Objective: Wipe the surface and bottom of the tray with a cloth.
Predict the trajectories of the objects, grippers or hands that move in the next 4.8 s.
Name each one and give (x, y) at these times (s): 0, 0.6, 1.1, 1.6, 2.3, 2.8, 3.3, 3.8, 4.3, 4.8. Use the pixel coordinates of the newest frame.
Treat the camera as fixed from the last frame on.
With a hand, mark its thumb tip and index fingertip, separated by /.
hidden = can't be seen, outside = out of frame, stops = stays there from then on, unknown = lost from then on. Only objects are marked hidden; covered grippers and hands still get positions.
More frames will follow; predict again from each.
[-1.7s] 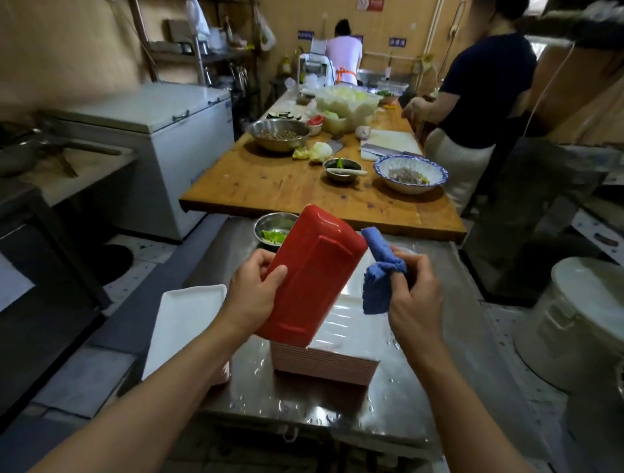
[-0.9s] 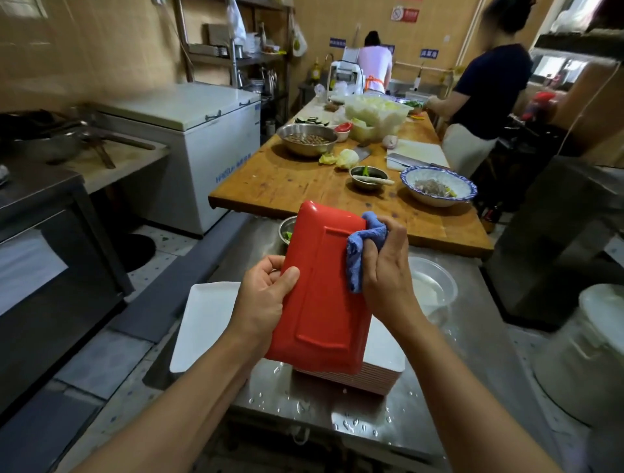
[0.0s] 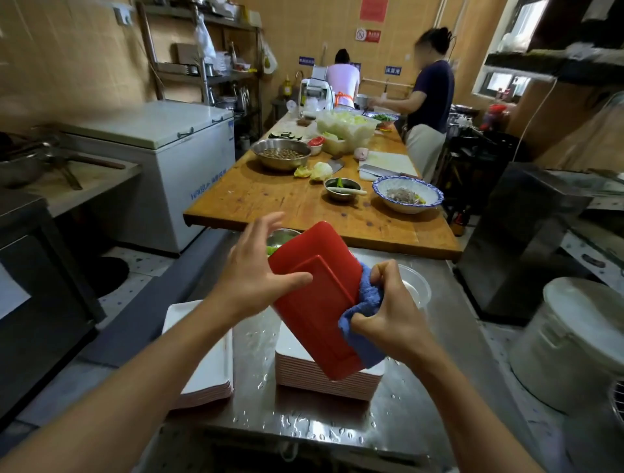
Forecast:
blue cloth: (362, 317) (326, 273) (350, 277) (330, 297) (285, 270) (307, 287) (246, 294) (273, 321) (275, 328) (304, 329)
red and white rectangular tray: (325, 297) (318, 297) (295, 295) (296, 285) (271, 291) (235, 304) (188, 318) (183, 334) (188, 353) (193, 342)
left hand: (314, 274)/(286, 212) (299, 285)/(296, 253) (262, 285)/(262, 265) (272, 273)/(270, 276) (243, 278)/(245, 282) (190, 294)/(193, 295) (144, 309)/(148, 311) (173, 347)/(175, 341) (172, 426)/(185, 403) (221, 385)/(204, 364)
right hand: (352, 320)/(370, 286) (324, 274)/(323, 245) (351, 280)/(348, 255) (327, 317)/(328, 278) (280, 274)/(283, 257) (312, 280)/(310, 281) (260, 315)/(252, 297) (276, 309)/(268, 303) (278, 317)/(270, 310) (305, 317)/(305, 307)

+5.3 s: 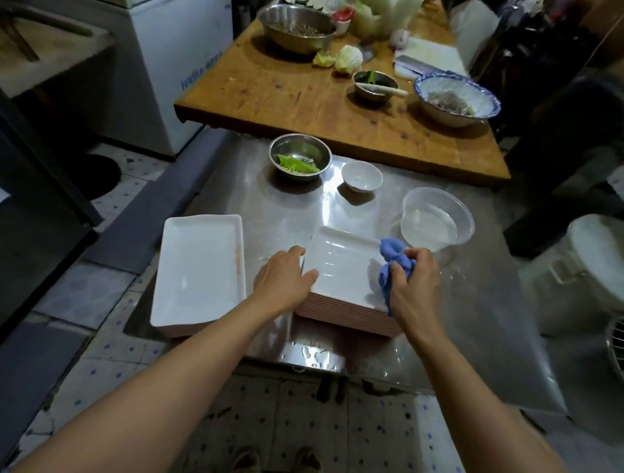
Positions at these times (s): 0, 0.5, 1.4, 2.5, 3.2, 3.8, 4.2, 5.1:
blue cloth: (393, 267) (393, 254) (317, 285) (341, 278) (452, 306) (467, 312) (490, 283) (365, 170)
red and white rectangular tray: (351, 270) (351, 270) (351, 270) (351, 270) (351, 270) (411, 292) (437, 269) (365, 292)
left hand: (314, 267)/(302, 247) (307, 272)/(309, 249) (296, 266)/(311, 254) (309, 273)/(312, 248) (358, 281)/(347, 256) (358, 320)/(367, 319) (393, 244)/(387, 236) (298, 214)/(299, 209)
right hand: (396, 263)/(396, 260) (397, 259)/(400, 255) (323, 294)/(313, 286) (355, 290)/(348, 283) (459, 308)/(454, 301) (484, 320)/(469, 312) (504, 285)/(500, 270) (371, 186)/(366, 101)

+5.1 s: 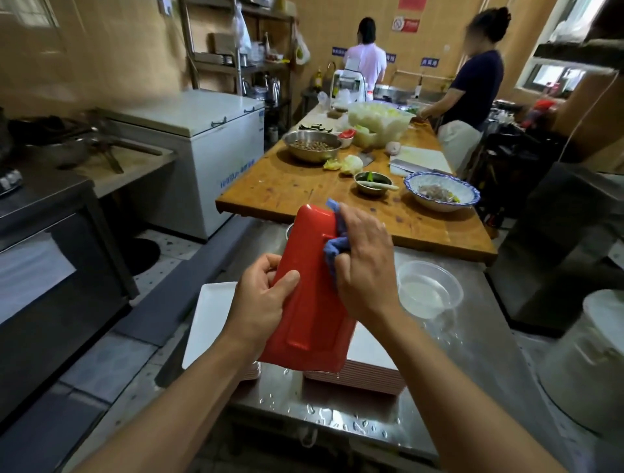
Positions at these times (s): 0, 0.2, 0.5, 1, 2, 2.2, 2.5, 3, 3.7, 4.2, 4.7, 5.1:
blue cloth: (336, 242) (366, 252) (361, 298) (387, 309) (375, 264) (390, 270) (384, 290) (297, 289) (338, 269) (319, 297) (318, 311) (327, 315)
red and white rectangular tray: (314, 290) (324, 289) (335, 265) (352, 274) (323, 268) (321, 268) (318, 261) (320, 253) (279, 275) (230, 284) (232, 324) (231, 327)
left hand: (296, 269)/(297, 266) (301, 267)/(300, 262) (308, 250)/(305, 243) (343, 274)/(307, 210) (312, 274)/(307, 237) (297, 269)/(296, 239) (288, 253)/(289, 241) (285, 238)/(296, 245) (239, 264)/(246, 258) (217, 293)/(217, 289) (206, 385)/(218, 369) (209, 394)/(216, 373)
right hand: (338, 251)/(336, 204) (369, 256)/(378, 212) (355, 295)/(378, 251) (373, 298)/(386, 269) (379, 259)/(381, 243) (397, 270)/(391, 242) (382, 300)/(386, 257) (295, 304)/(299, 259) (343, 264)/(337, 252) (328, 287)/(317, 277) (325, 301)/(315, 290) (333, 305)/(324, 296)

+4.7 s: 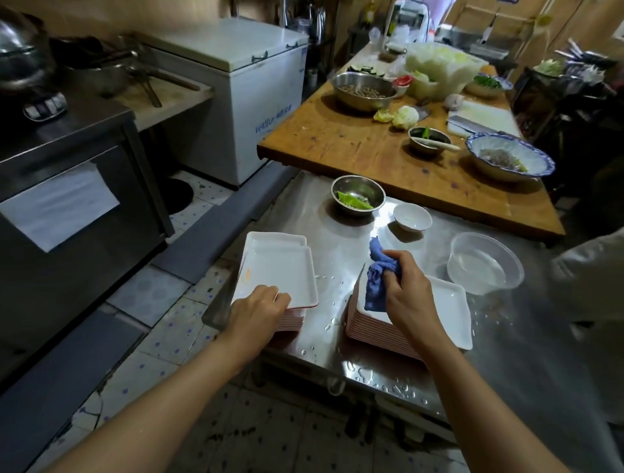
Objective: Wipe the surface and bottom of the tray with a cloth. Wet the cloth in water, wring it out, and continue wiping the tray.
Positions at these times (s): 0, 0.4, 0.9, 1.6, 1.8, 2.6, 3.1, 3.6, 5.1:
blue cloth: (379, 275) (389, 281) (388, 282) (467, 278) (506, 275) (527, 246) (508, 247) (503, 252) (502, 250)
red and white rectangular tray: (277, 275) (273, 278) (263, 263) stops
left hand: (257, 333)/(270, 319) (256, 339)/(265, 322) (322, 291)/(305, 270) (462, 248)/(464, 279) (488, 250)/(492, 269) (511, 242)/(520, 248) (500, 224)/(499, 233) (507, 234)/(498, 238) (508, 238)/(493, 239)
right hand: (389, 266)/(379, 253) (396, 271)/(387, 260) (394, 270)/(394, 263) (469, 278)/(477, 256) (514, 262)/(517, 268) (545, 234)/(537, 225) (507, 237)/(511, 245) (494, 247)/(503, 251) (503, 241)/(504, 246)

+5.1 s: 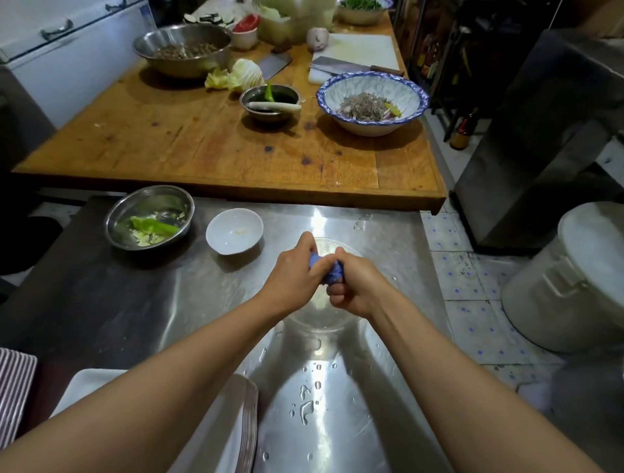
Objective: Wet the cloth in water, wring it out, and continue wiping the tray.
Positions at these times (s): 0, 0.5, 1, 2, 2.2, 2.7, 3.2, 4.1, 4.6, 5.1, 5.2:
blue cloth: (329, 269) (317, 258) (328, 266) (332, 274) (330, 276) (315, 272) (346, 260) outside outside outside outside
left hand: (331, 251)/(312, 257) (320, 255)/(308, 267) (310, 242)/(314, 244) (331, 237)/(326, 251) (328, 239)/(323, 256) (300, 261)/(305, 269) (316, 255)/(312, 242) outside/(54, 441) outside outside outside
right hand: (335, 251)/(329, 264) (309, 265)/(313, 237) (329, 253)/(330, 263) (328, 267)/(332, 272) (329, 269)/(332, 275) (347, 260)/(336, 253) (366, 266)/(351, 237) outside outside outside outside

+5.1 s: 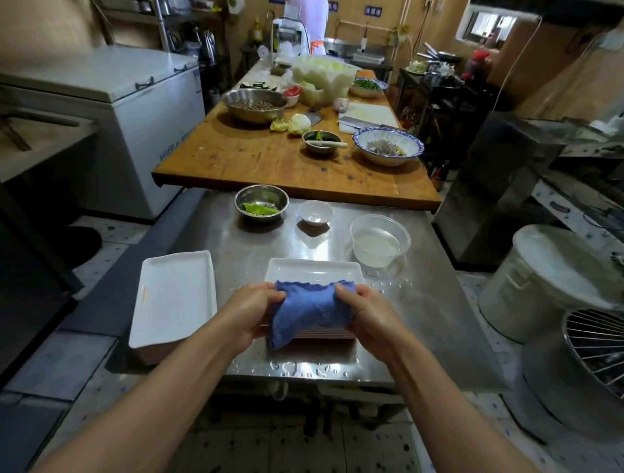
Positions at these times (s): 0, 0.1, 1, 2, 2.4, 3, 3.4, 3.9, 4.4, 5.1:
blue cloth: (310, 309) (315, 309) (333, 308) (326, 299) (281, 280) (350, 272) (293, 296) (328, 300) (374, 300) (409, 309)
left hand: (283, 297)/(294, 294) (288, 296)/(296, 285) (303, 297)/(301, 270) (263, 302)/(268, 280) (267, 298)/(269, 278) (264, 302)/(267, 280) (261, 302)/(265, 282) (265, 304)/(272, 285) (297, 298)/(293, 281) (328, 281)/(325, 279)
right hand: (331, 291)/(326, 294) (334, 313)/(334, 295) (335, 310)/(345, 305) (321, 318)/(316, 310) (273, 301)/(274, 283) (349, 276)/(348, 269) (295, 312)/(288, 306) (335, 317)/(325, 310) (380, 307)/(376, 304) (406, 306)/(411, 302)

